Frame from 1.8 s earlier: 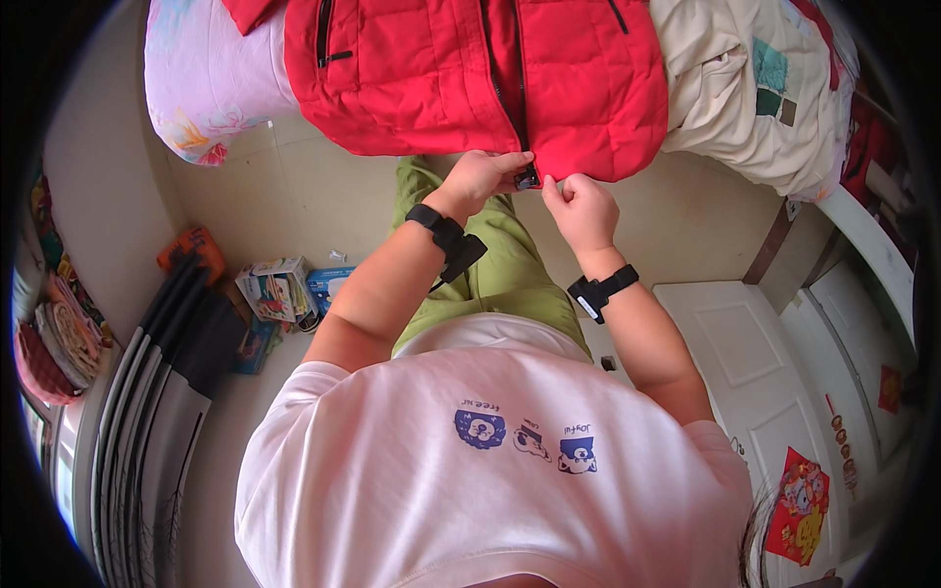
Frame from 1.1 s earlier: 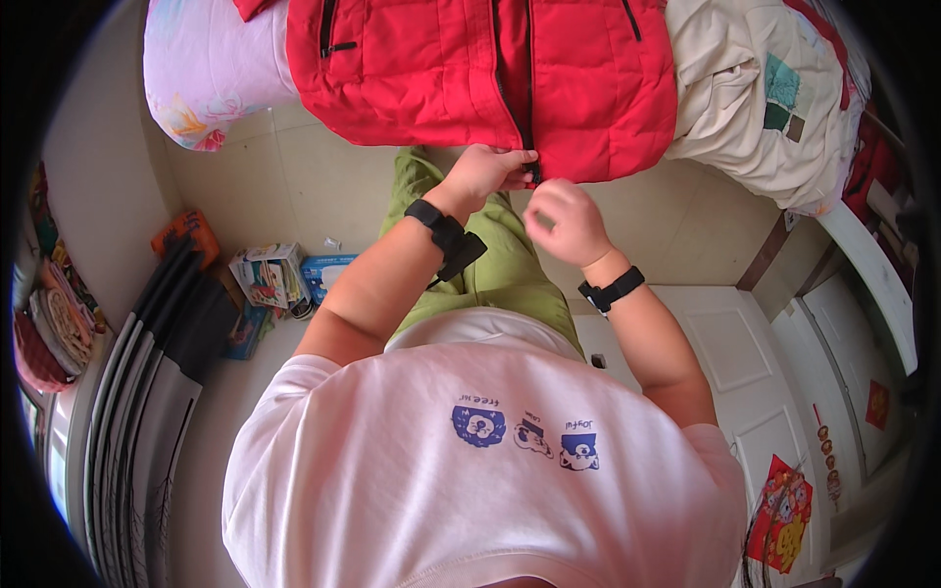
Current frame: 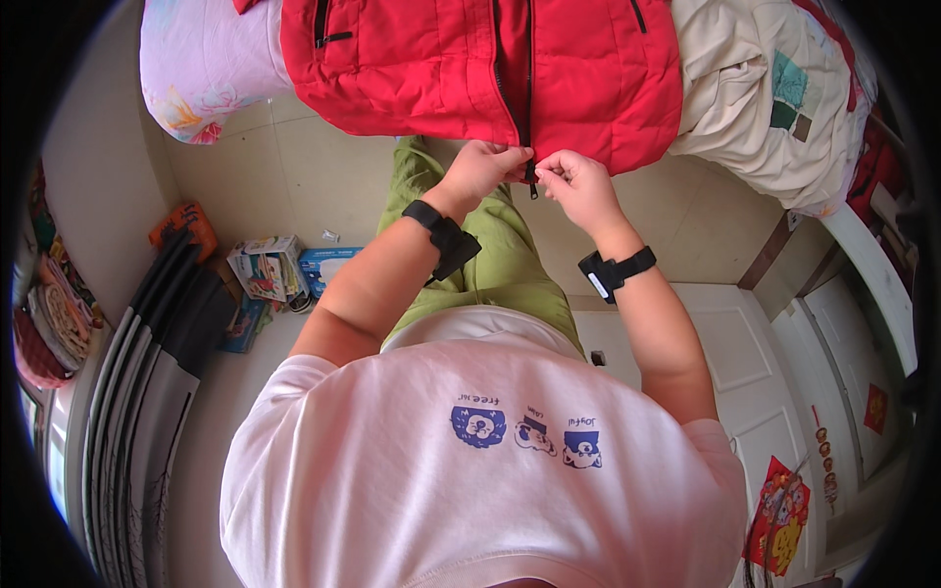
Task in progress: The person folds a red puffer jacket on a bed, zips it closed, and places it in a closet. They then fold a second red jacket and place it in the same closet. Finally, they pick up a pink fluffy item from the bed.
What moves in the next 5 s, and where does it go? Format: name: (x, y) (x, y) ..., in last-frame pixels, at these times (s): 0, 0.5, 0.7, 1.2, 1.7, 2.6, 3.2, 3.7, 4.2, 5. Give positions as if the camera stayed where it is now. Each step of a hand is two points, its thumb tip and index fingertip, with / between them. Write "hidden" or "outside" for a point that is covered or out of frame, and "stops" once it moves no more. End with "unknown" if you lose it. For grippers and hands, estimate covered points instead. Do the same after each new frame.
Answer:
red hooded puffer jacket: (485, 59) (486, 64) (484, 66) (481, 72) stops
left hand: (526, 150)/(532, 155) (490, 147)/(496, 150) (502, 151)/(506, 159) (503, 155)/(505, 153) (494, 156)/(493, 155) (494, 172)/(503, 175) (495, 172)/(503, 173) (494, 172)/(499, 182) (487, 170)/(500, 179) (493, 161)/(502, 165)
right hand: (537, 170)/(538, 171) (526, 173)/(528, 176) (520, 174)/(523, 174) (518, 172)/(522, 172) (511, 169)/(517, 170) (514, 165)/(517, 173) (523, 182)/(520, 183) (516, 175)/(513, 172) (518, 179)/(508, 173) (527, 180)/(539, 187)

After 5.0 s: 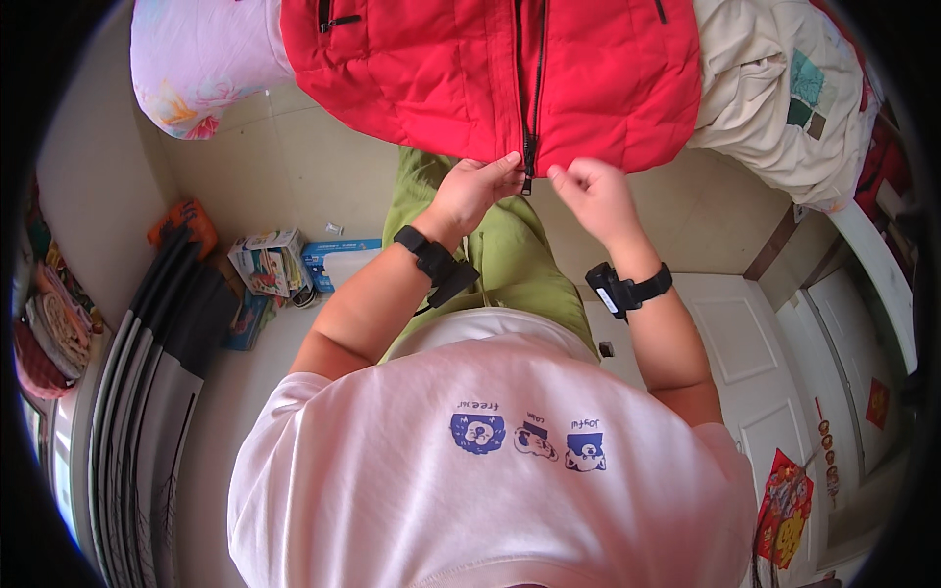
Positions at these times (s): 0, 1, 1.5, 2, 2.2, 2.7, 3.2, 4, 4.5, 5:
red hooded puffer jacket: (494, 66) (495, 70) (495, 70) (492, 73) (493, 72) (493, 74) (489, 78) (491, 77) (490, 67) outside
left hand: (510, 152)/(519, 156) (538, 155)/(540, 149) (526, 161)/(528, 161) (519, 185)/(520, 171) (496, 158)/(508, 160) (488, 146)/(511, 167) (500, 162)/(505, 197) (499, 170)/(512, 174) (500, 173)/(511, 177) (509, 176)/(494, 193)
right hand: (546, 172)/(558, 180) (554, 184)/(555, 186) (552, 170)/(546, 171) (531, 176)/(528, 177) (527, 172)/(525, 169) (524, 170)/(519, 164) (524, 169)/(524, 160) (529, 155)/(525, 156) (536, 179)/(540, 162) (535, 141)/(542, 133)

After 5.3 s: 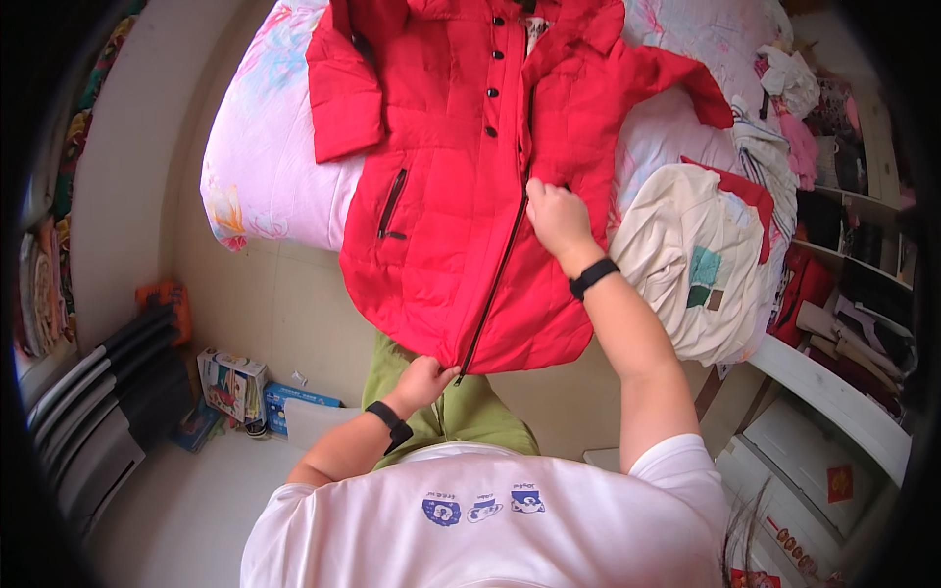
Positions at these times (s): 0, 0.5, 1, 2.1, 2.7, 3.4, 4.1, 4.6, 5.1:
red hooded puffer jacket: (485, 162) (484, 128) (484, 105) (484, 109) (494, 118) (491, 107) (499, 116) stops
left hand: (457, 370)/(445, 377) (402, 259)/(396, 257) (394, 125)/(376, 97) (397, 135)/(373, 109) unknown
right hand: (530, 202)/(536, 196) (534, 121)/(540, 128) (523, 80)/(531, 81) (497, 50)/(505, 40) (501, 134)/(509, 140) (527, 39)/(531, 35) (517, 162)/(533, 167) (516, 182)/(531, 182) (515, 194)/(527, 191)

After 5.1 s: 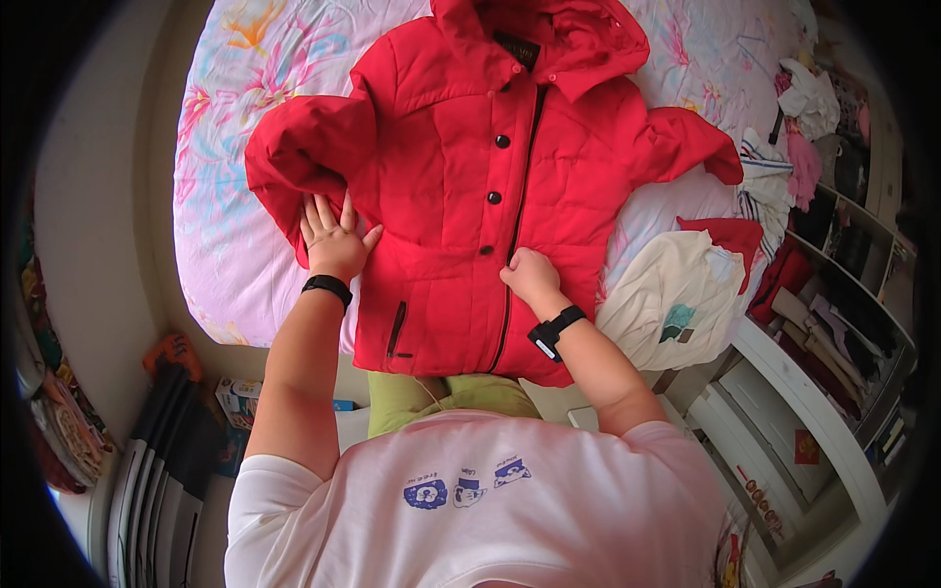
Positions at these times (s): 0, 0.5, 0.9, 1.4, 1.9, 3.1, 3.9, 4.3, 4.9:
red hooded puffer jacket: (488, 194) (488, 200) (488, 201) (488, 199) (492, 193) (498, 298) (499, 210) (505, 205) (501, 195)
right hand: (506, 273)/(518, 266) (511, 270)/(518, 255) (511, 266)/(515, 244) (523, 231)/(526, 228) (553, 72)/(560, 62) (471, 312)/(478, 289) (576, 319)/(583, 302) (638, 245)/(632, 241) (679, 143)/(676, 137)

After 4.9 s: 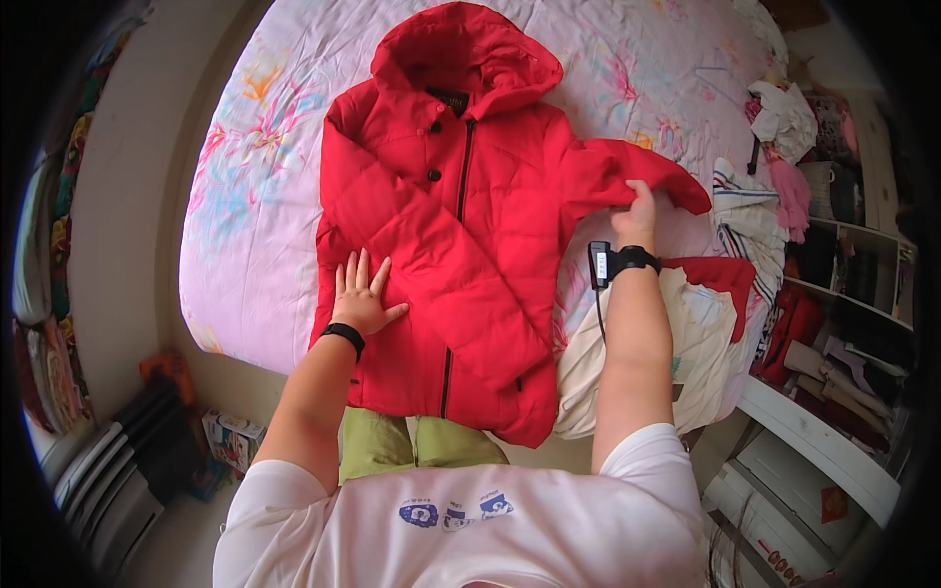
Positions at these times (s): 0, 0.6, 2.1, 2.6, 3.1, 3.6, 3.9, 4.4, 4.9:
red hooded puffer jacket: (448, 235) (436, 237) (439, 236) (446, 214) (442, 201) (441, 198) (443, 200) (446, 224) (433, 272)
left hand: (405, 307)/(385, 258) (354, 279)/(357, 264) (362, 303)/(358, 293) (395, 74)/(380, 66) (400, 50)/(383, 34) (378, 108)/(389, 99) (404, 63)/(391, 56) (362, 174)/(367, 166) (372, 307)/(376, 306)
right hand: (631, 174)/(630, 171) (535, 301)/(544, 282) (492, 254)/(501, 220) (486, 249)/(498, 215) (486, 247)/(496, 217) unknown

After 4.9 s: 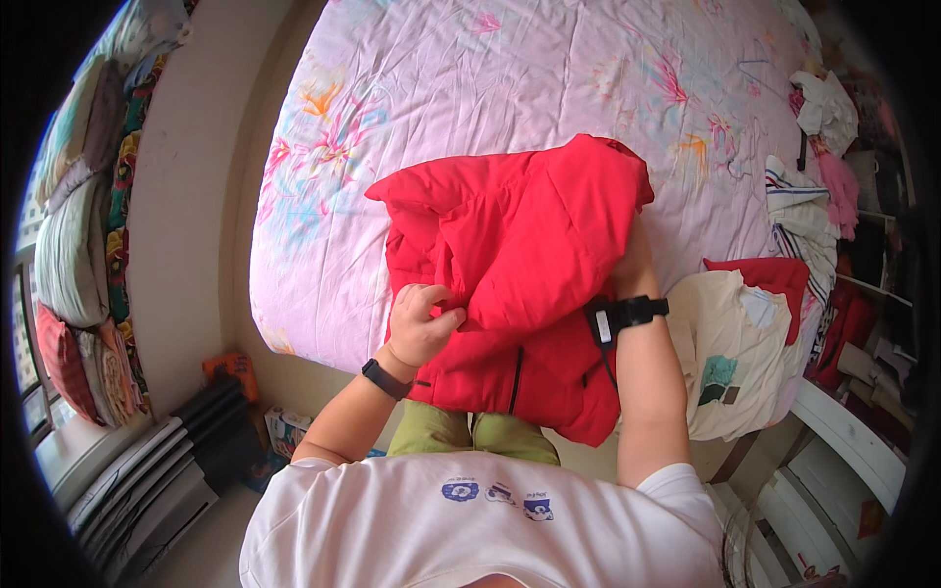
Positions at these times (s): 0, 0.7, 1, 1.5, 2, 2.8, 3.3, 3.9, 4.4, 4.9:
red hooded puffer jacket: (507, 279) (507, 268) (514, 264) (504, 254) (494, 257) (497, 211) (495, 211) (497, 209) (483, 289) (541, 406)
left hand: (449, 312)/(453, 311) (447, 220)/(452, 216) (443, 184)/(435, 179) (516, 344)/(530, 304) (503, 373)/(515, 345) (359, 257)/(384, 253) (376, 234)/(352, 207) (390, 208)/(350, 176) (356, 265)/(361, 234) (412, 399)/(435, 354)
right hand: (599, 221)/(593, 194) (584, 173)/(577, 168) (579, 199)/(582, 192) (554, 153)/(560, 101) (561, 113)/(556, 99) (498, 309)/(502, 300) (579, 287)/(605, 281) (594, 247)/(635, 226) (564, 328)/(576, 304) (570, 457)/(594, 442)

